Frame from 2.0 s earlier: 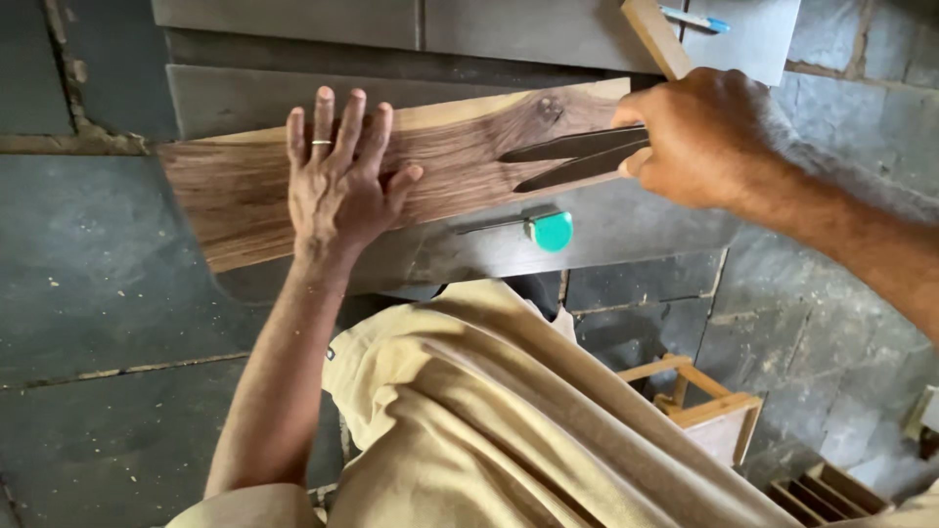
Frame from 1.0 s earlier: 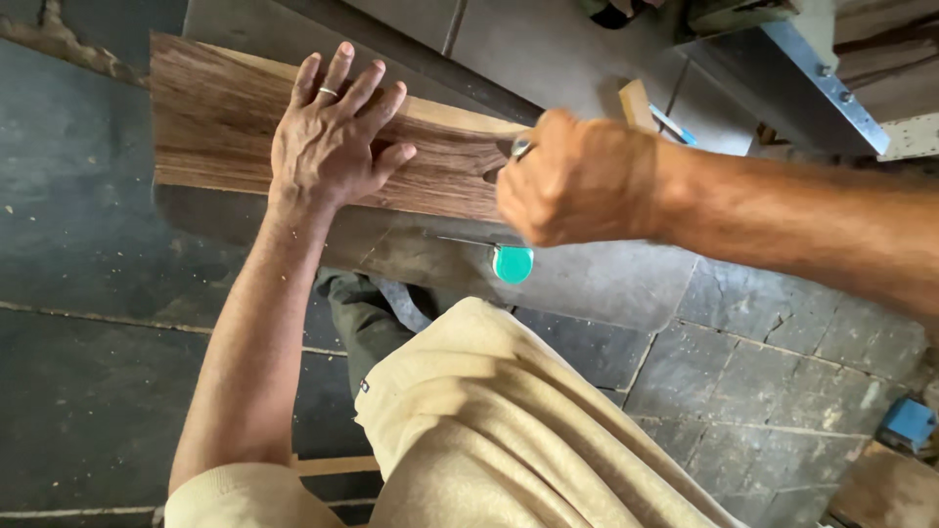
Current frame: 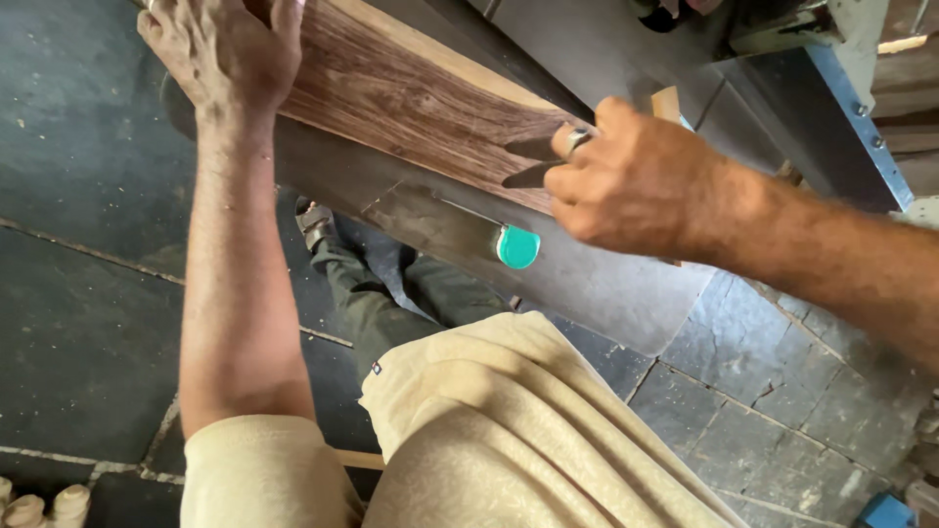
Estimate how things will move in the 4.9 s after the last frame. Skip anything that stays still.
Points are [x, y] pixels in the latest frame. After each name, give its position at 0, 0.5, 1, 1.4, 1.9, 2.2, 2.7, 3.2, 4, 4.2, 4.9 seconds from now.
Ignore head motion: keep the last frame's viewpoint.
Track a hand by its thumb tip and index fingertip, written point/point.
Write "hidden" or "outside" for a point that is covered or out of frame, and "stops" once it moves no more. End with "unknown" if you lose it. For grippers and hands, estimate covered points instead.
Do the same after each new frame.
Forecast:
metal divider compass: [546, 161] [529, 156] [584, 126] [631, 135] [633, 199] [561, 130] [551, 144] [599, 179] [619, 150] [619, 139] [679, 155]
right hand: [574, 177]/[610, 192] [560, 162]/[586, 171] [604, 125]/[636, 115] [651, 121]/[685, 132] [620, 226]/[667, 180] [598, 166]/[610, 159] [583, 177]/[594, 178] [615, 215]/[630, 181] [647, 181]/[657, 165] [648, 171]/[662, 153] [682, 165]/[727, 153]

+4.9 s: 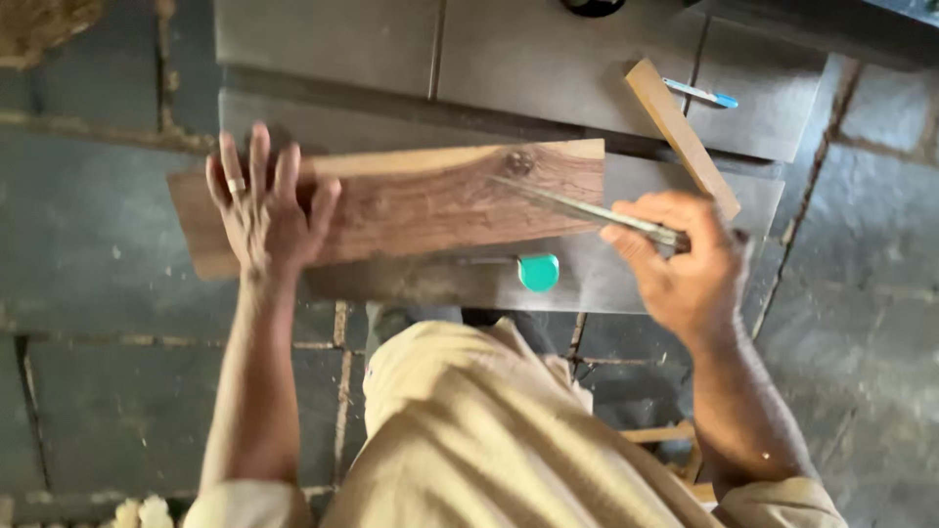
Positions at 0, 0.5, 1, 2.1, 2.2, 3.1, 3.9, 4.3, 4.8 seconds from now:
metal divider compass: [602, 214] [578, 233] [548, 218] [665, 244] [663, 253] [599, 203] [550, 184] [545, 188] [533, 220]
left hand: [329, 179]/[287, 150] [501, 252]/[498, 247] [522, 220]/[505, 217] [657, 343]/[647, 340] [651, 347]/[638, 345] [492, 190]/[495, 172] [489, 203]/[489, 185] [489, 200]/[488, 184] [499, 194]/[505, 172]
right hand: [607, 221]/[641, 202] [583, 231]/[597, 214] [570, 238]/[581, 222] [719, 264]/[642, 269] [705, 286]/[647, 289] [589, 209]/[601, 195] [555, 209]/[562, 187] [575, 208]/[576, 186] [568, 288]/[585, 257]

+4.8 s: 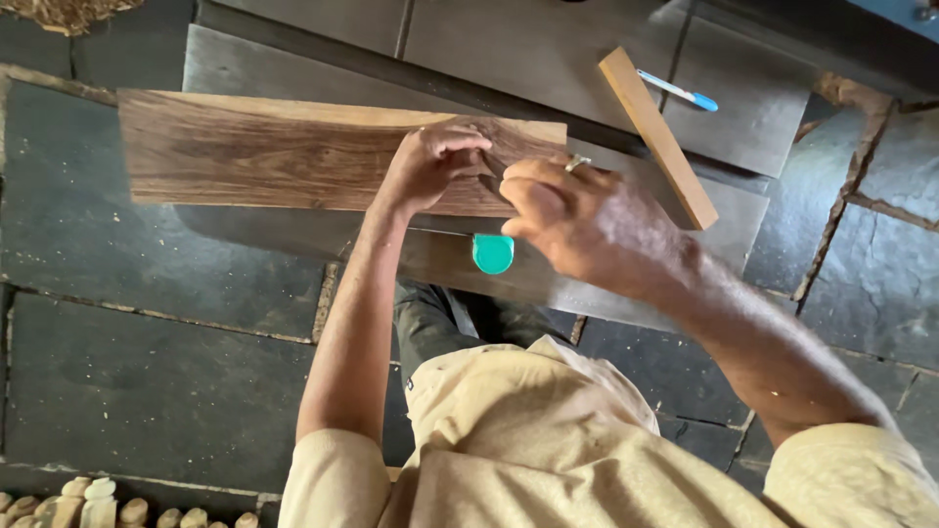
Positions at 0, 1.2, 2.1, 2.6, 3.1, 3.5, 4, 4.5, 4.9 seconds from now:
metal divider compass: [494, 175] hidden [489, 159] [484, 149] [482, 150] [481, 160] [476, 161] [477, 152] [484, 117]
green tape measure: [493, 252] [493, 252] [605, 300] [728, 451] [720, 260] [689, 201] [680, 196] [661, 243] [652, 266]
left hand: [479, 161]/[487, 138] [482, 194]/[480, 177] [509, 181]/[481, 172] [505, 177]/[479, 163] [501, 173]/[473, 161] [498, 178]/[474, 160] [496, 180]/[476, 168] [496, 174]/[466, 170] [514, 162]/[500, 158]
right hand: [502, 231]/[521, 195] [470, 189]/[521, 148] [591, 315]/[587, 291] [753, 518]/[739, 488] [688, 254]/[688, 248] [665, 204]/[667, 203] [658, 199]/[660, 197] [633, 243]/[648, 221] [591, 238]/[620, 211]

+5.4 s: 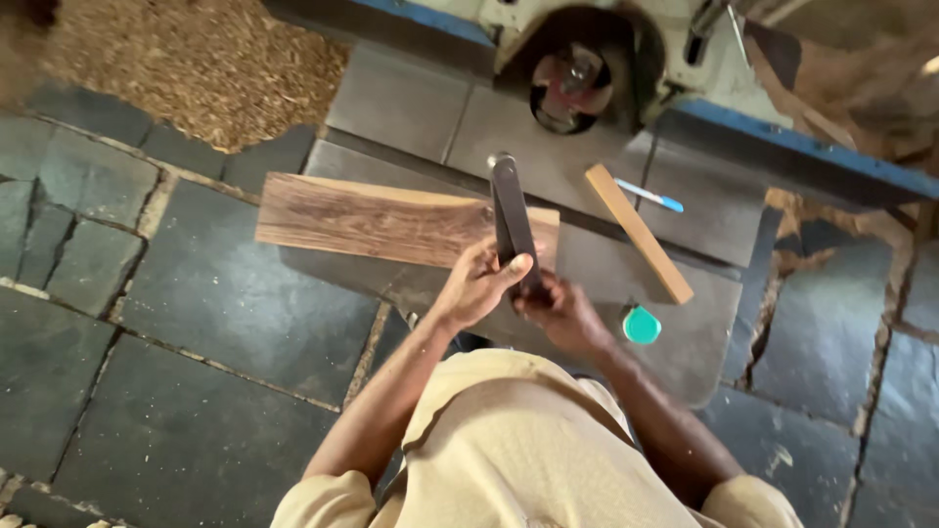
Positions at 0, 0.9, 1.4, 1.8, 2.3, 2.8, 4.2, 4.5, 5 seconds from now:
metal divider compass: [514, 227] [486, 223] [514, 294] [500, 315] [509, 319] [513, 346] [551, 348] [556, 326] [480, 194]
left hand: [529, 254]/[532, 253] [497, 234]/[516, 243] [516, 337]/[517, 322] [509, 343]/[511, 332] [514, 359]/[505, 346] [519, 377]/[530, 354] [546, 363]/[541, 343] [531, 339]/[529, 318] [427, 214]/[429, 206]
right hand: [520, 306]/[519, 293] [499, 325]/[497, 317] [502, 346]/[496, 331] [493, 352]/[497, 333] [490, 369]/[486, 358] [496, 369]/[497, 353] [526, 382]/[529, 344] [543, 334]/[545, 309] [480, 195]/[487, 178]

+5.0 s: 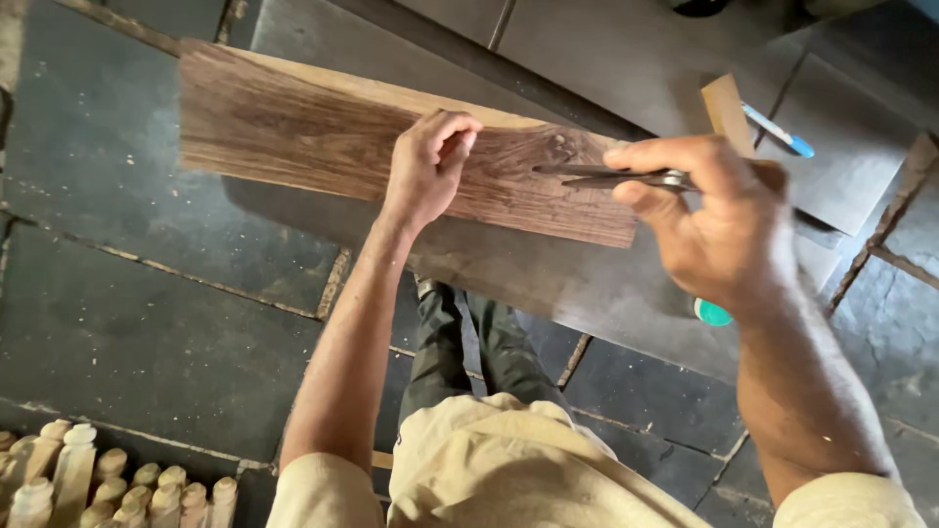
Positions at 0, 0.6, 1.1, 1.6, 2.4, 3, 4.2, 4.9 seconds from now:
metal divider compass: [613, 177] [597, 184] [579, 185] [585, 186] [603, 192] [617, 196] [657, 198] [658, 198]
left hand: [471, 136]/[476, 125] [533, 192]/[537, 181] [531, 193]/[533, 181] [530, 191]/[533, 182] [546, 201]/[545, 194] [551, 207]/[545, 195] [545, 213]/[542, 198] [566, 203]/[567, 196]
right hand: [613, 179]/[636, 155] [608, 194]/[628, 161] [598, 201]/[614, 166] [599, 204]/[612, 174] [625, 214]/[673, 193] [651, 199]/[701, 184] [682, 202]/[670, 181] [674, 203]/[673, 177]

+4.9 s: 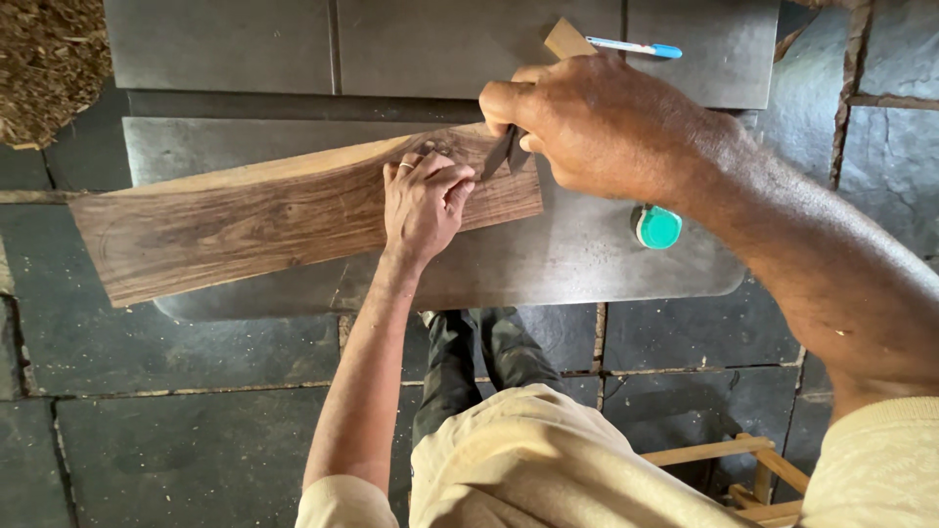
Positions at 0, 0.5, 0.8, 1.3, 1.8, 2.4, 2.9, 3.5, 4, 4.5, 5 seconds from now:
metal divider compass: [505, 151] [512, 155] [508, 155] [501, 139] [503, 145] [504, 147] [507, 152] [491, 165] [484, 168] [477, 171] [476, 180]
left hand: [473, 183]/[471, 176] [472, 185]/[470, 178] [453, 174]/[454, 165] [388, 163]/[387, 152] [414, 171]/[413, 161] [415, 170]/[416, 159] [418, 171]/[420, 161] [415, 170]/[418, 160] [412, 170]/[416, 159] [415, 171]/[418, 161] [419, 175]/[419, 164]
right hand: [521, 149]/[509, 126] [531, 159]/[516, 135] [532, 158]/[518, 137] [490, 148]/[504, 93] [497, 147]/[555, 109] [496, 153]/[553, 115] [493, 156]/[557, 119] [485, 187]/[524, 154] [520, 191]/[498, 201] [488, 202]/[505, 164] [486, 180]/[547, 139]

